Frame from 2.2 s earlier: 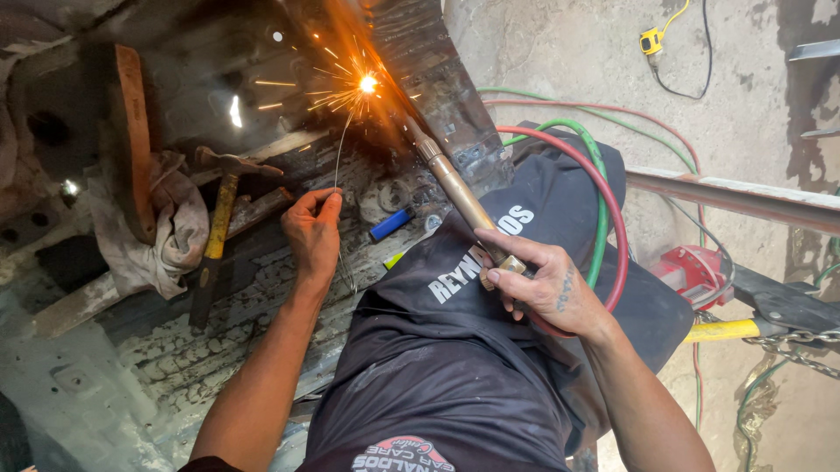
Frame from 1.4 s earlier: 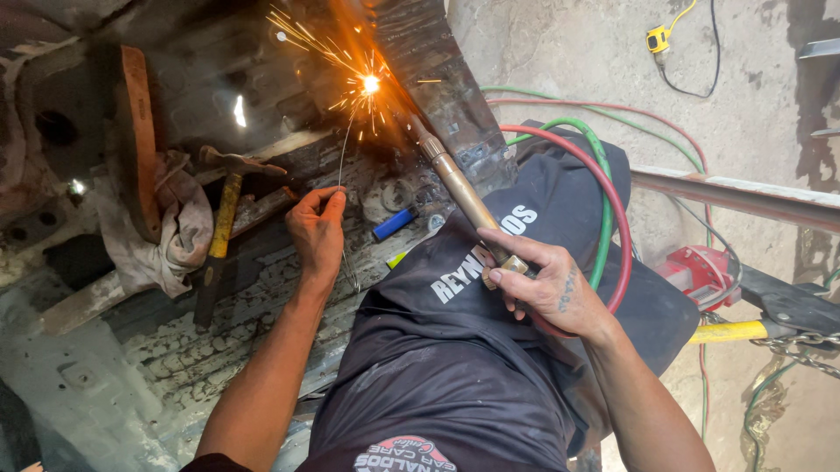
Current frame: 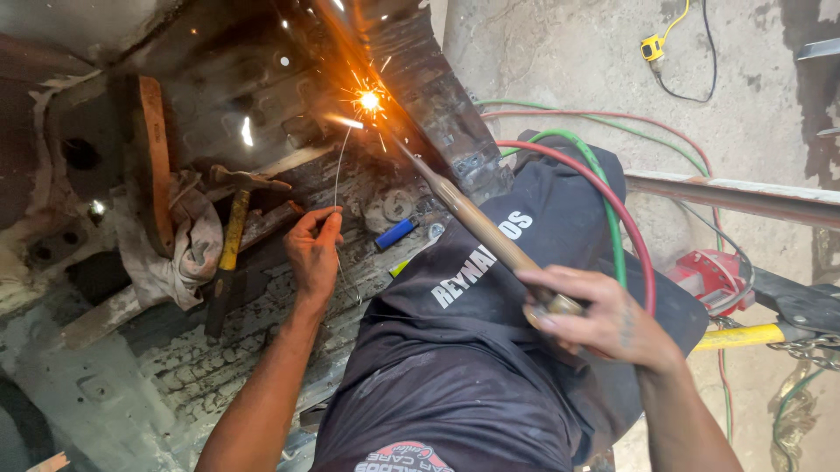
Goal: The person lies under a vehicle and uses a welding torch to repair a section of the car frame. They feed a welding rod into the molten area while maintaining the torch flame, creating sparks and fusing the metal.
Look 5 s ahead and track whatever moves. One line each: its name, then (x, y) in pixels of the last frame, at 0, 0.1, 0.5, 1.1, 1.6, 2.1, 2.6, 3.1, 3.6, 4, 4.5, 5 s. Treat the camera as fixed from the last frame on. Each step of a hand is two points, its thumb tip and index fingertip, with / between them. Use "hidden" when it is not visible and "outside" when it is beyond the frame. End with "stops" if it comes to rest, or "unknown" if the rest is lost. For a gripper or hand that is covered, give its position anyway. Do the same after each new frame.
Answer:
brass gas welding torch with hoses: (483, 229) (499, 246) (528, 253) (569, 225) (594, 208) (621, 206) (723, 155) (687, 191) (548, 232) (452, 139) (450, 161) (443, 165)
thin welding filler wire: (335, 197) (327, 200) (330, 200) (311, 179) (311, 179) (311, 179) (311, 179) (311, 179) (331, 208) (337, 213) (309, 212) (315, 203)
left hand: (336, 211)/(342, 207) (332, 214)/(335, 208) (328, 224)/(320, 202) (488, 279)/(495, 263) (477, 271)/(483, 255) (431, 214)/(416, 200) (399, 238)/(377, 223) (384, 245)/(359, 230) (353, 242)/(330, 235) (337, 229)/(327, 234) (315, 239)/(288, 216) (316, 216)/(324, 222)
right hand: (540, 325)/(516, 278) (565, 352)/(537, 298) (592, 367)/(572, 314) (583, 323)/(562, 268) (600, 306)/(579, 247) (609, 297)/(607, 219) (676, 274)/(703, 180) (665, 310)/(670, 234) (599, 327)/(577, 275) (510, 216)/(468, 167) (490, 253)/(475, 202) (471, 245)/(464, 195)

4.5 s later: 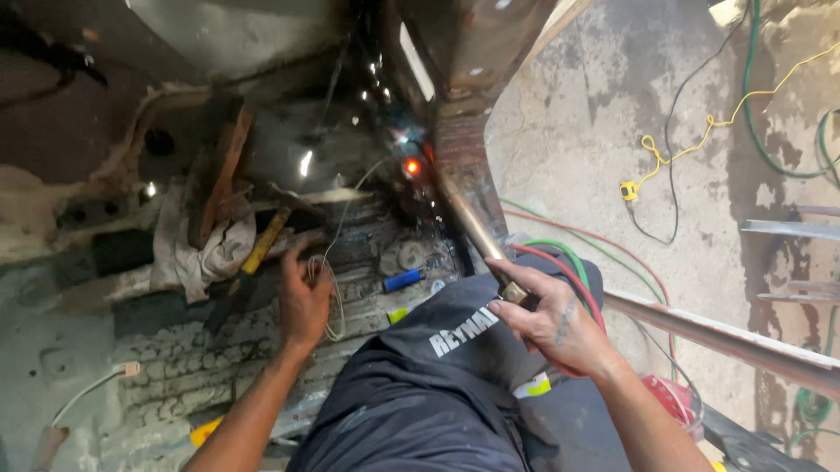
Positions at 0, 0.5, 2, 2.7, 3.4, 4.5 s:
brass gas welding torch with hoses: (472, 227) (466, 229) (469, 236) (453, 247) (358, 299) (456, 256)
thin welding filler wire: (328, 245) (338, 238) (356, 226) (327, 230) hidden (306, 252)
left hand: (328, 269)/(309, 243) (336, 249)/(341, 257) (357, 235)/(360, 226) (324, 246)/(326, 252) (225, 291)/(229, 294) (301, 269)/(308, 274)
right hand: (491, 310)/(485, 266) (477, 300)/(476, 259) (483, 306)/(484, 267) (453, 329)/(455, 283) (404, 373)/(397, 353) (473, 344)/(469, 290)

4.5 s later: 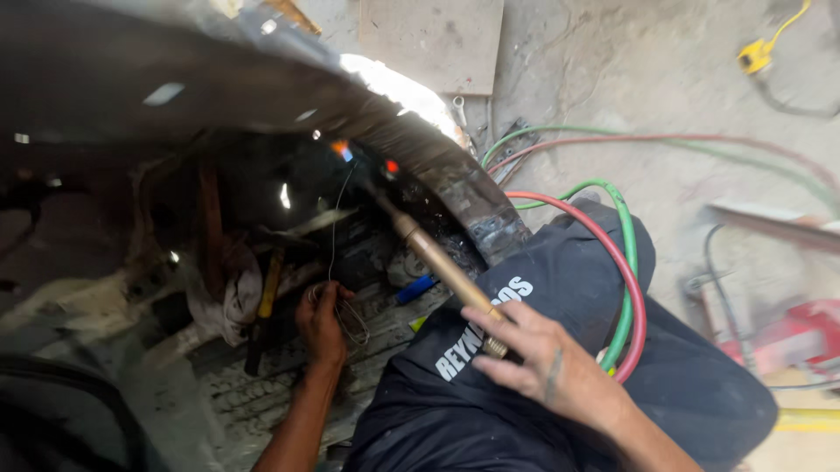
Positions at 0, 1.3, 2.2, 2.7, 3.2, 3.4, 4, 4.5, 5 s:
brass gas welding torch with hoses: (446, 269) (448, 249) (447, 249) (444, 244) (442, 250) (445, 248) (439, 248) (440, 250) (445, 252)
thin welding filler wire: (331, 266) (351, 241) (350, 242) (349, 242) (348, 240) (350, 238) (356, 229) (356, 228) (346, 241)
left hand: (329, 285)/(338, 286) (353, 249)/(361, 254) (353, 252)/(359, 257) (349, 253)/(355, 257) (350, 250)/(357, 257) (351, 251)/(357, 256) (354, 241)/(359, 243) (356, 241)/(360, 245) (346, 251)/(355, 256)
right hand: (480, 367)/(465, 307) (468, 327)/(472, 278) (467, 329)/(470, 281) (464, 328)/(465, 279) (460, 330)/(462, 278) (459, 329)/(460, 279) (452, 332)/(453, 277) (451, 332)/(453, 277) (458, 339)/(461, 283)

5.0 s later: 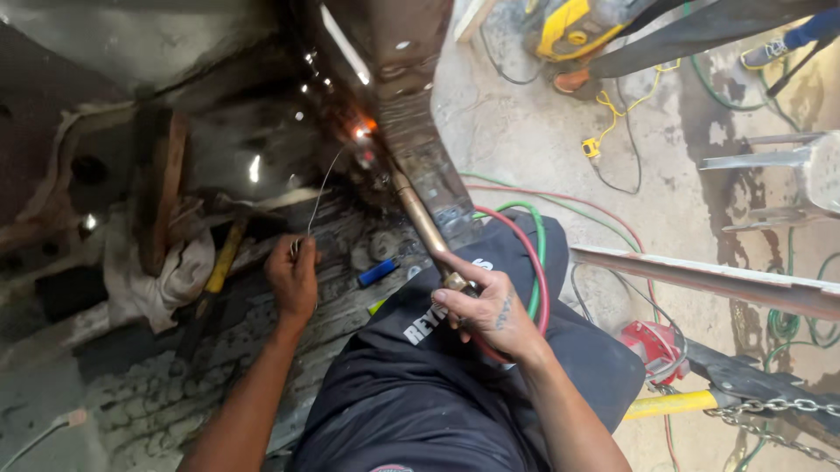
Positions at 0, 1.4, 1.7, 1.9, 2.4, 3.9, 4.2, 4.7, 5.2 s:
left hand: (310, 233)/(315, 242) (316, 231)/(320, 242) (314, 231)/(319, 241) (314, 231)/(320, 241) (315, 231)/(320, 240) (300, 229)/(299, 233) (310, 226)/(309, 235) stops
right hand: (436, 298)/(432, 256) (442, 292)/(439, 254) (443, 291)/(440, 254) (440, 295)/(438, 256) (439, 290)/(437, 253) (423, 288)/(417, 248) (434, 292)/(427, 252) (438, 293)/(433, 251) (438, 289)/(433, 249)

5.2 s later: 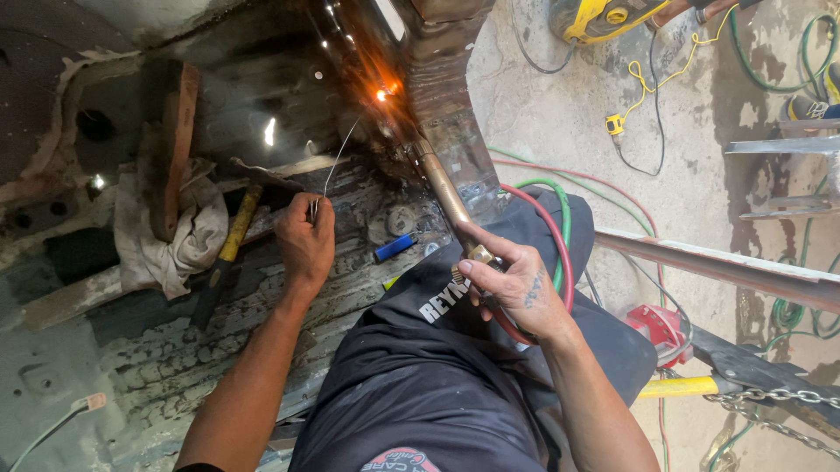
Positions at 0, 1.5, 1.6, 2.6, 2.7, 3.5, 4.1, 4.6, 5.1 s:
thin welding filler wire: (324, 187) (328, 186) (326, 184) (320, 184) (321, 183) (322, 183) (440, 250) stops
left hand: (327, 197)/(326, 207) (330, 194)/(329, 201) (327, 192)/(326, 201) (320, 192)/(322, 198) (320, 193)/(322, 198) (326, 194)/(328, 202) (454, 266)/(459, 268) (459, 267)/(463, 270) (449, 268)/(458, 266)

